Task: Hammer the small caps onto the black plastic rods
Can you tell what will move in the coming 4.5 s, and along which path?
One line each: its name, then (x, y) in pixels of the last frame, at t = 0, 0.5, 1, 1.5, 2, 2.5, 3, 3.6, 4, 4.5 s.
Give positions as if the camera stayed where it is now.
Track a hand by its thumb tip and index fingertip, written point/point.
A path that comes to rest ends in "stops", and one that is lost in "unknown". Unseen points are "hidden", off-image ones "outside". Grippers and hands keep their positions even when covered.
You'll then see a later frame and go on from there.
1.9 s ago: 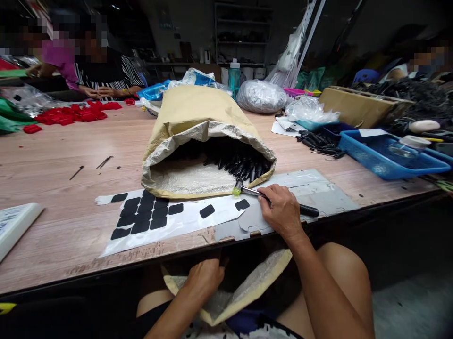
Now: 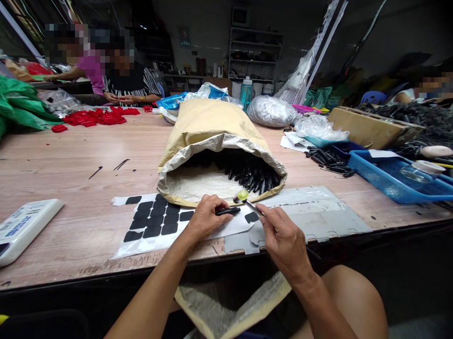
small mallet with yellow tip and black handle: (269, 220) (261, 224) (274, 213) (278, 213) (280, 215) (279, 215) (279, 214) (279, 215) (279, 213) (266, 223)
black plastic rod: hidden hidden hidden hidden hidden hidden hidden (228, 196) (229, 212) (227, 210)
left hand: (231, 215)/(230, 211) (230, 215)/(230, 212) (227, 215)/(227, 210) (230, 214)/(229, 209) (247, 283)/(248, 280) unknown
right hand: (267, 218)/(258, 203) (264, 226)/(249, 208) (273, 211)/(264, 201) (272, 212)/(266, 204) (272, 212)/(266, 204) (272, 212)/(266, 204) (273, 212)/(267, 204) (272, 212)/(267, 204) (273, 211)/(266, 203) (265, 223)/(251, 207)

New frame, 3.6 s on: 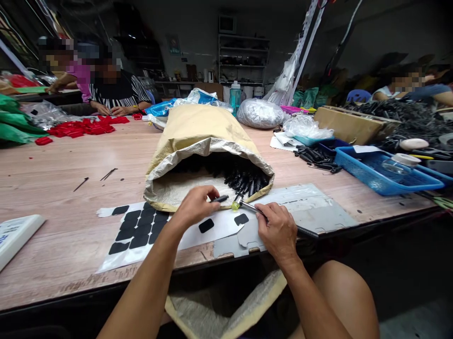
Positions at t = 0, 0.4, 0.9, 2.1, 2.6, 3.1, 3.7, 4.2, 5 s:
small mallet with yellow tip and black handle: (268, 216) (267, 213) (252, 225) (267, 212) (267, 213) (267, 213) (267, 213) (267, 214) (254, 222)
black plastic rod: (217, 200) (217, 216) (216, 214) (216, 215) (241, 296) hidden hidden hidden hidden
black plastic rod: hidden hidden hidden hidden hidden hidden hidden (214, 184) (215, 218)
left hand: (217, 203)/(218, 199) (223, 220)/(223, 214) (221, 219)/(220, 216) (220, 220)/(219, 214) (244, 309)/(248, 296) unknown
right hand: (260, 213)/(256, 206) (261, 212)/(255, 204) (251, 225)/(238, 210) (259, 210)/(253, 204) (259, 210)/(253, 203) (259, 210)/(253, 204) (259, 211)/(253, 205) (259, 210)/(253, 205) (254, 220)/(243, 207)

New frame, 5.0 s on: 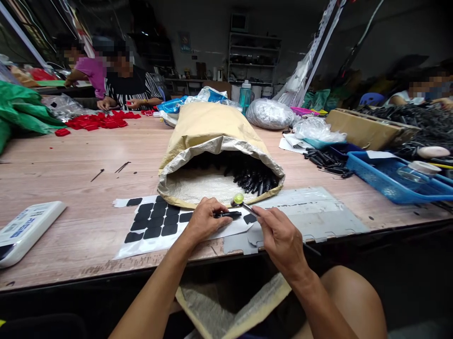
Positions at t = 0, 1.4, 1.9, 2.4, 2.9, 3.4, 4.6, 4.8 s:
small mallet with yellow tip and black handle: (265, 221) (277, 215) (279, 216) (278, 216) (279, 216) (279, 216) (264, 220) (259, 223)
black plastic rod: (225, 215) (226, 215) (248, 295) hidden hidden hidden hidden hidden
black plastic rod: hidden hidden hidden hidden hidden (223, 187) (223, 213) (223, 213)
left hand: (232, 218)/(231, 214) (232, 221)/(229, 214) (250, 304)/(250, 294) unknown
right hand: (266, 219)/(254, 206) (271, 213)/(265, 207) (271, 213)/(265, 207) (271, 213)/(265, 207) (271, 213)/(266, 207) (271, 213)/(266, 208) (262, 216)/(250, 204) (258, 220)/(246, 208)

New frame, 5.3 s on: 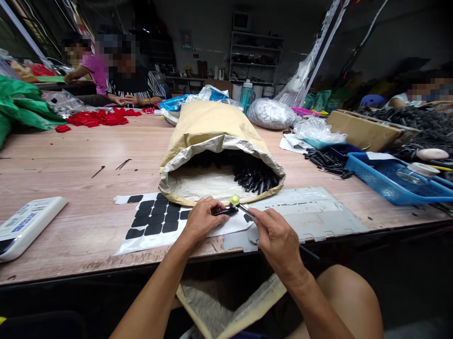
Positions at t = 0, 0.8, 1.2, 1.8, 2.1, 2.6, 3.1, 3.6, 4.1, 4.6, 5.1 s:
small mallet with yellow tip and black handle: (263, 222) (275, 209) stops
black plastic rod: (223, 211) (232, 215) (232, 217) (234, 215) (234, 214) (226, 212) (225, 213) (221, 211) (261, 310) hidden hidden
left hand: (226, 216)/(226, 211) (230, 217)/(232, 216) (230, 218)/(232, 219) (230, 211)/(224, 225) (229, 211)/(224, 224) (226, 205)/(220, 224) (225, 204)/(219, 227) (222, 202)/(219, 220) (257, 290)/(255, 297) unknown
right hand: (262, 217)/(251, 207) (238, 220)/(236, 215) (238, 220)/(237, 219) (240, 221)/(236, 214) (246, 217)/(240, 209) (261, 205)/(259, 202) stops

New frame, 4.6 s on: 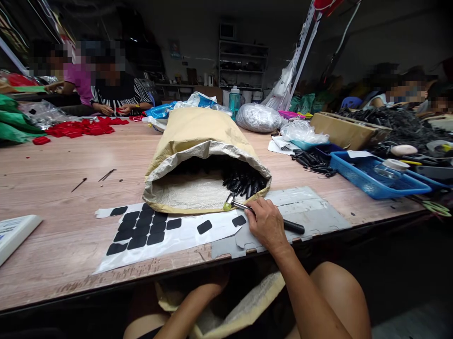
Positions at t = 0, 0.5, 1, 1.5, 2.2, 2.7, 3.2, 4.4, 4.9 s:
small mallet with yellow tip and black handle: (259, 213) (260, 213) (260, 213) (259, 211) (239, 235) (254, 224) (261, 214) (262, 215) (263, 218)
black plastic rod: hidden hidden (215, 185) (212, 223) (206, 222) (213, 221) (213, 221) hidden hidden
right hand: (248, 210)/(247, 208) (248, 210)/(247, 208) (248, 210)/(247, 207) (250, 208)/(248, 203) (238, 230)/(225, 220) (247, 220)/(239, 210) (252, 211)/(246, 205) stops

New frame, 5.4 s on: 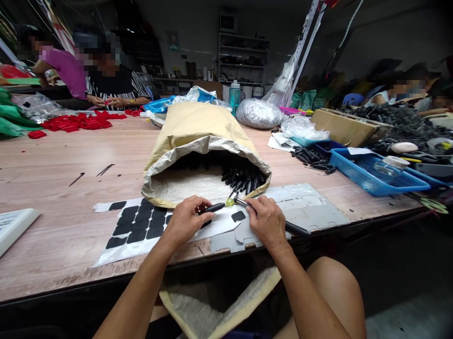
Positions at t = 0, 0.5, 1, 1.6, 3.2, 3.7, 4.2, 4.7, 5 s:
small mallet with yellow tip and black handle: (261, 210) (257, 211) (246, 227) (260, 213) stops
right hand: (251, 207)/(246, 201) (250, 208)/(242, 198) (243, 222)/(229, 211) (253, 207)/(247, 199) (252, 209)/(248, 203) (251, 209)/(248, 204) (251, 208)/(249, 204) (252, 208)/(249, 204) (255, 207)/(248, 199)

